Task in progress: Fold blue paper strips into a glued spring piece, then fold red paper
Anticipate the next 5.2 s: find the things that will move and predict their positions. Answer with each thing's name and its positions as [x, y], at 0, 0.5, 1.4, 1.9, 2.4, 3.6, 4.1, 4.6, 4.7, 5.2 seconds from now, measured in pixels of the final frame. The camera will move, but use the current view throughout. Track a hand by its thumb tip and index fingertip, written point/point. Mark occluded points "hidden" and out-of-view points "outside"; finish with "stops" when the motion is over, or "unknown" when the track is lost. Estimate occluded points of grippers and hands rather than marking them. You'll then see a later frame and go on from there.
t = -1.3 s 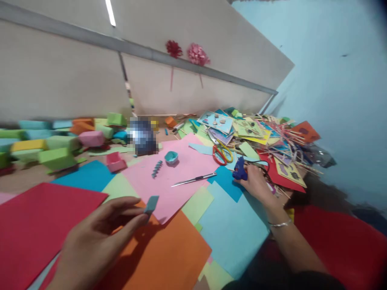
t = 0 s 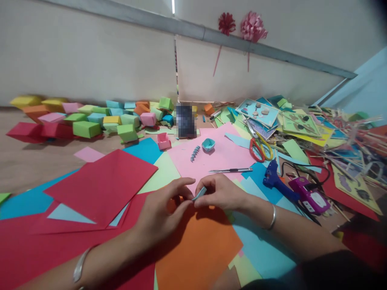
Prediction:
small folded light blue paper piece: [199, 194] [196, 195] [194, 195] [192, 190] [193, 198] stops
smartphone: [186, 122] [186, 122] [186, 122] [186, 122] [186, 122] [186, 122] [186, 122] [182, 114] [186, 103] [250, 177]
left hand: [189, 198]/[195, 184] [192, 198]/[197, 193] [190, 195]/[199, 191] [193, 193]/[195, 185] [195, 196]/[194, 201] [199, 201]/[194, 197] [198, 200]/[193, 194] [198, 198]/[194, 193] [198, 199]/[194, 194] [197, 198]/[191, 194]
right hand: [192, 208]/[197, 199] [191, 191]/[193, 191] [193, 186]/[195, 186] [198, 190]/[195, 195] [201, 201]/[197, 208] [202, 194]/[196, 190] [179, 123]/[193, 122] [175, 122]/[185, 117] [181, 114]/[191, 111] [250, 191]/[267, 162]

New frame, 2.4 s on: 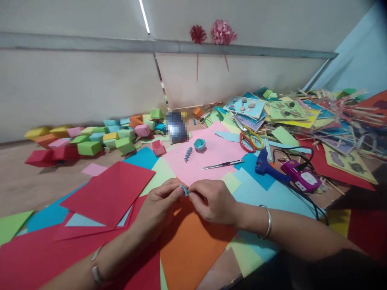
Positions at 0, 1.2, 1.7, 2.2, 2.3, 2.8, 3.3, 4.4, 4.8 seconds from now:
smartphone: [177, 127] [177, 127] [177, 127] [172, 121] [173, 110] [239, 167] [244, 179] stops
right hand: [192, 193]/[189, 200] [194, 188]/[190, 186] [170, 129]/[183, 126] [167, 129]/[176, 123] [170, 121]/[180, 116] [242, 180]/[253, 151] [257, 179]/[249, 167] [267, 186]/[252, 189] [262, 184]/[246, 185]

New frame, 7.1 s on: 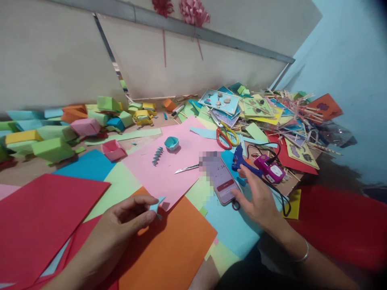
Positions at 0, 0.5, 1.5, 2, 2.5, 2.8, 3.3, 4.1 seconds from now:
small folded light blue paper piece: [156, 207] [157, 207] [157, 207] [158, 205] [155, 206] [155, 206] [155, 204] [164, 205]
smartphone: [221, 179] [219, 178] [220, 177] [208, 133] [133, 104] [128, 112] [136, 122] [136, 122]
left hand: [158, 207]/[154, 204] [160, 208]/[156, 204] [160, 208]/[154, 204] [159, 208]/[158, 203] [156, 209]/[156, 203] [156, 208]/[157, 202] [161, 209]/[155, 195] [162, 211]/[168, 209]
right hand: [233, 188]/[239, 164] [214, 199]/[229, 164] [220, 192]/[228, 159] [218, 138]/[209, 130] [126, 113]/[144, 103] [124, 129]/[139, 109] [163, 179]/[159, 176] [172, 204]/[168, 205]

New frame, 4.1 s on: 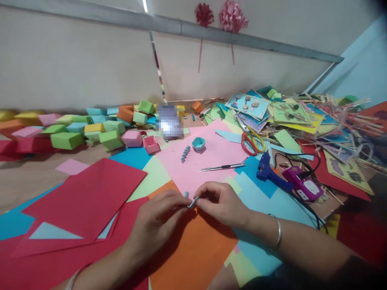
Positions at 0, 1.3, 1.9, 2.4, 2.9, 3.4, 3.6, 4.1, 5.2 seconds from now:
small folded light blue paper piece: [191, 201] [185, 190] [186, 192] [182, 190] [177, 187] [178, 187] [176, 187] [176, 189] [188, 195]
thin black and silver pen: [223, 167] [188, 194] [195, 197] [188, 195] [186, 189] [186, 189] [188, 189] [186, 190] [202, 198]
left hand: [189, 207]/[195, 206] [182, 195]/[188, 202] [185, 198]/[191, 203] [180, 195]/[186, 203] [178, 193]/[184, 194] [179, 193]/[185, 199] [182, 194]/[185, 202] [182, 194]/[189, 201] [185, 205]/[186, 203]
right hand: [199, 202]/[194, 202] [196, 197]/[188, 198] [194, 203]/[181, 194] [189, 202]/[179, 196] [187, 196]/[176, 190] [196, 190]/[177, 186] [191, 191]/[179, 186] [194, 192]/[175, 194] [193, 199]/[190, 204]

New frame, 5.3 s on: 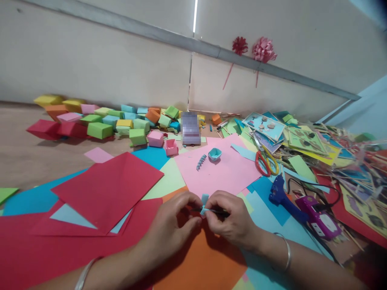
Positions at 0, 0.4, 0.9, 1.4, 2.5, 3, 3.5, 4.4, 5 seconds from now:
small folded light blue paper piece: [204, 205] [203, 208] [205, 210] [203, 208] [201, 201] [201, 202] [202, 202] [198, 201] [202, 214]
thin black and silver pen: [216, 212] [216, 214] [219, 215] [221, 216] [220, 215] [219, 215] [214, 208] [202, 202] [215, 216]
left hand: [198, 216]/[200, 213] [200, 215]/[199, 221] [202, 215]/[200, 219] [205, 210]/[206, 211] [199, 200]/[196, 202] [200, 203]/[199, 209] [203, 204]/[203, 211] [201, 206]/[202, 207] [203, 212]/[201, 219]
right hand: [210, 210]/[207, 217] [209, 211]/[207, 219] [203, 215]/[208, 222] [203, 222]/[202, 219] [213, 203]/[203, 204] [210, 202]/[204, 210] [209, 202]/[199, 198] [205, 204]/[196, 205] [203, 213]/[201, 215]

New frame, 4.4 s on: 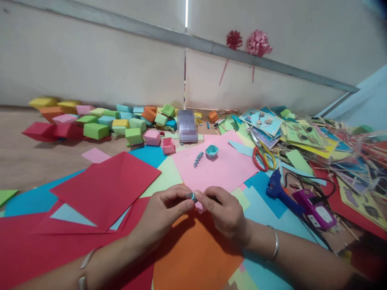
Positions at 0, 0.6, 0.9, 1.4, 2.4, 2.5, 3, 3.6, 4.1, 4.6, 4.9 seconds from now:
blue hot glue gun: [278, 188] [278, 188] [278, 188] [278, 188] [278, 188] [278, 188] [278, 188] [278, 188] [277, 186] [307, 208] [255, 217]
small folded light blue paper piece: [194, 197] [198, 209] [202, 221] [198, 219] [197, 199] [198, 199] [199, 208] [197, 204] [197, 201] stops
thin black and silver pen: [200, 198] [212, 211] [218, 222] [214, 219] [248, 167] stops
left hand: [197, 201]/[198, 203] [199, 207]/[198, 213] [207, 226]/[203, 224] [204, 222]/[198, 226] [198, 204]/[196, 204] [199, 204]/[197, 204] [200, 212]/[203, 205] [201, 206]/[199, 200] [197, 208]/[199, 198] [196, 206]/[197, 197] [194, 206]/[199, 195]
right hand: [201, 199]/[193, 201] [199, 209]/[197, 210] [205, 223]/[209, 227] [202, 219]/[207, 225] [218, 182]/[214, 177] [209, 193]/[206, 189] [207, 199]/[198, 199] [240, 200]/[231, 197] [292, 199]/[287, 181] [290, 223]/[286, 208] [246, 219]/[247, 221]

